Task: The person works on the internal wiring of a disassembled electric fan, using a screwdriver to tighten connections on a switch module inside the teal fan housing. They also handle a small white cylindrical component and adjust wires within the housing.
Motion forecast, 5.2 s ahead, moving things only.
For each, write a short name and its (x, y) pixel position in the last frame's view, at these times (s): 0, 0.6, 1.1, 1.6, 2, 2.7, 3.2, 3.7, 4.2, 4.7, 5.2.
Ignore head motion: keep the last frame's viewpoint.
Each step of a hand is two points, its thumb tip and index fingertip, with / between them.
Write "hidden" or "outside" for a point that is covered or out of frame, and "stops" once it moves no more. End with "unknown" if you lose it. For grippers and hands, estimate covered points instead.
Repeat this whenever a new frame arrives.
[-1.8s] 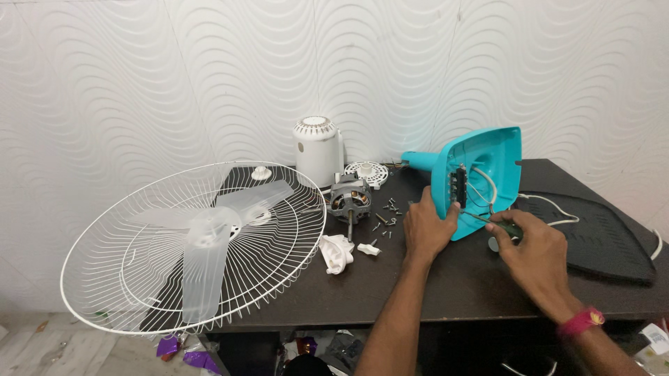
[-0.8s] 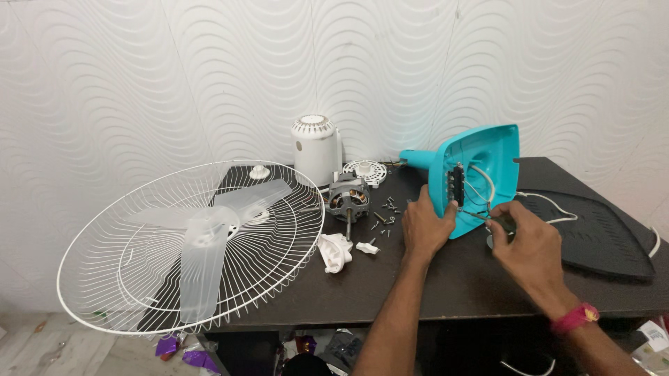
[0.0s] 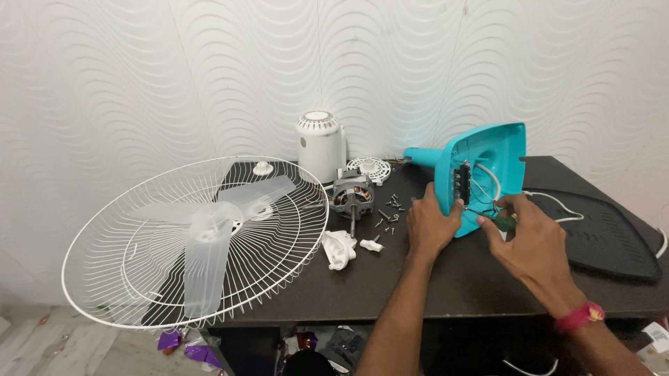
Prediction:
green-handled screwdriver: (495, 220) (495, 229) (482, 237) hidden hidden hidden hidden (477, 236) (494, 250) (483, 255) (476, 272)
small metal screw: hidden hidden hidden hidden hidden (469, 210) (468, 209) (480, 211) (493, 212) (475, 231) (459, 249)
right hand: (489, 220)/(501, 207) (490, 233)/(498, 217) (478, 217)/(486, 216) (469, 211)/(476, 206) (469, 208)/(476, 209) (472, 212)/(477, 205) (469, 211)/(477, 208) (479, 211)/(482, 206) (497, 221)/(496, 210) (486, 225)/(487, 220) (478, 247)/(485, 245)

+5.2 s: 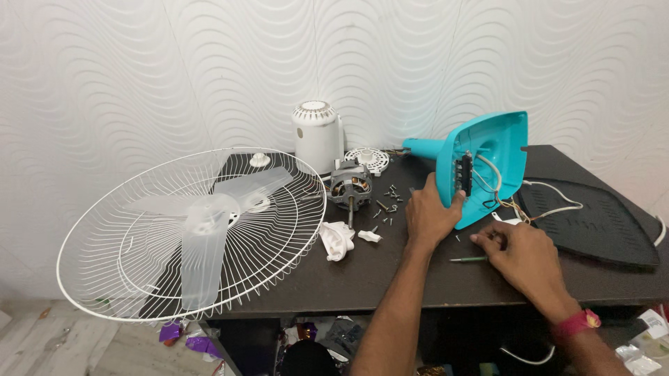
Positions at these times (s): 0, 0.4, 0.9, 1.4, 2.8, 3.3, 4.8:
small metal screw: (458, 238) (451, 241) (480, 219) (474, 197) (471, 200) (467, 200) hidden
right hand: (477, 236)/(484, 235) (452, 243)/(462, 236) (473, 228)/(475, 224) (479, 197)/(476, 193) (475, 201)/(477, 195) (470, 200)/(476, 197) (472, 201)/(477, 202)

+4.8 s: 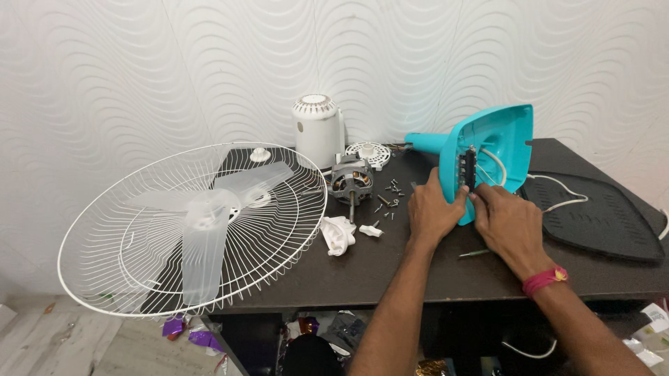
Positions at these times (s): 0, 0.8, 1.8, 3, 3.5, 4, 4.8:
green-handled screwdriver: (479, 253) (479, 253) (496, 249) (501, 207) (505, 212) (507, 208) (498, 210)
right hand: (475, 196)/(480, 197) (474, 195)/(481, 196) (502, 253)/(497, 230) (507, 208)/(515, 207) (509, 218)/(516, 206) (507, 208)/(522, 200) (511, 205)/(516, 216)

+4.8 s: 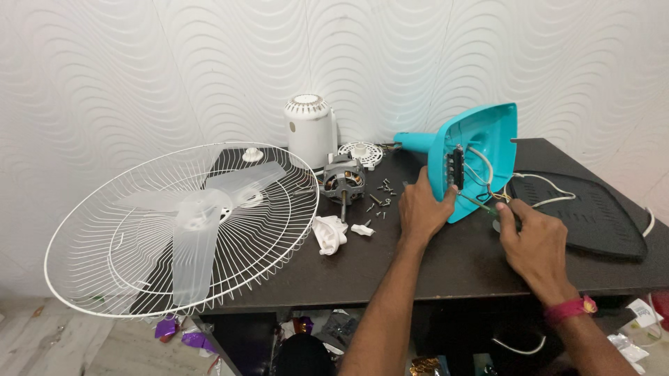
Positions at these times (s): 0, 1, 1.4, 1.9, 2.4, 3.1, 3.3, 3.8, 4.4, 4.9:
green-handled screwdriver: (487, 209) (485, 207) (481, 202) (482, 204) (479, 198) (479, 198) (477, 200) (483, 204) (564, 190) (516, 222)
white cylindrical capacitor: (498, 225) (498, 225) (498, 225) (498, 225) (498, 225) (498, 225) (498, 225) (498, 225) (498, 225) (510, 218)
right hand: (500, 203)/(505, 214) (484, 210)/(496, 206) (487, 206)/(503, 205) (481, 213)/(493, 200) (490, 210)/(484, 194) (489, 212)/(483, 196) (486, 213)/(480, 196) (481, 205)/(485, 206) (553, 198)/(541, 195) (497, 232)/(510, 207)

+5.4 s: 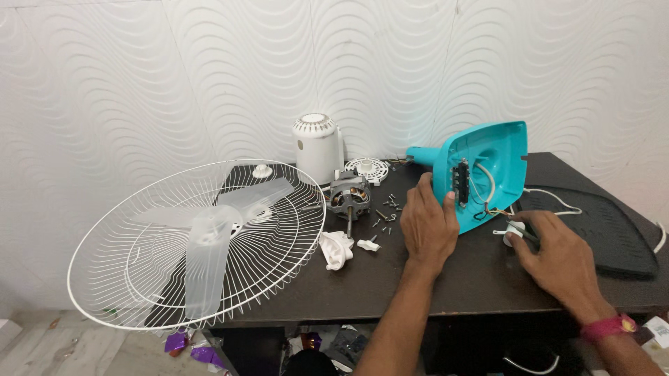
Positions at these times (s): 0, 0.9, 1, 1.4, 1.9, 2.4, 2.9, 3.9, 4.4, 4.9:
green-handled screwdriver: (527, 236) (528, 232) (529, 232) (530, 233) (529, 232) (532, 235) (560, 240) (545, 243) (539, 238) (531, 225)
white cylindrical capacitor: (513, 234) (512, 235) (513, 235) (513, 236) (516, 233) (516, 233) (526, 224) (523, 226) (515, 225) (515, 215)
small metal screw: hidden hidden hidden hidden (413, 190) (460, 209) (509, 228) (506, 228) (502, 222) hidden
left hand: (452, 190)/(431, 173) (384, 204)/(386, 202) (385, 207)/(386, 204) (384, 212)/(387, 206) (417, 187)/(416, 184) (508, 224)/(510, 218) (509, 229)/(507, 221) (502, 227)/(505, 218) (500, 223)/(499, 209) (497, 214)/(500, 203)
right hand: (510, 237)/(518, 220) (515, 234)/(522, 225) (515, 234)/(522, 224) (516, 232)/(523, 224) (509, 236)/(521, 223) (505, 247)/(520, 220) (519, 240)/(539, 210) (513, 243)/(540, 210) (507, 243)/(531, 205) (509, 229)/(518, 190)

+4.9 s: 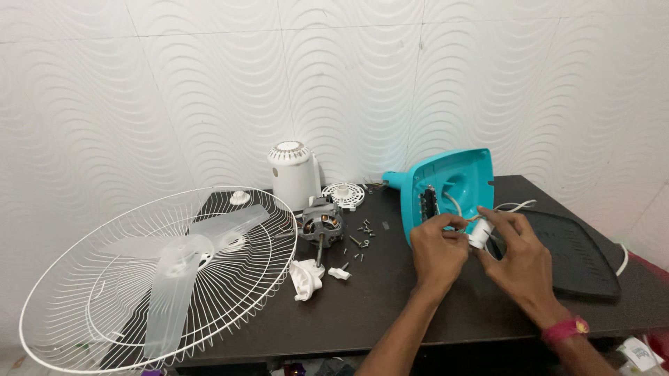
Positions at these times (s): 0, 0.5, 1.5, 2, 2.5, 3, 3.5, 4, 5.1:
green-handled screwdriver: (495, 244) (495, 226) (494, 194) (485, 195) (493, 186) (496, 186) (497, 188) (512, 191) (501, 191)
white cylindrical capacitor: (481, 234) (486, 196) (469, 184) (468, 190) (468, 190) (469, 189) (465, 196) (464, 204) (466, 203)
left hand: (462, 234)/(464, 223) (470, 189)/(464, 184) (459, 188)/(456, 188) (459, 187)/(456, 187) (462, 188)/(460, 186) (460, 187)/(460, 184) (437, 195)/(414, 184) (425, 208)/(418, 186) (429, 214)/(424, 191)
right hand: (476, 248)/(481, 210) (477, 205)/(495, 182) (469, 195)/(479, 173) (465, 189)/(465, 184) (468, 187)/(464, 188) (468, 189)/(468, 189) (468, 189)/(469, 186) (467, 196)/(468, 197) (473, 192)/(473, 195)

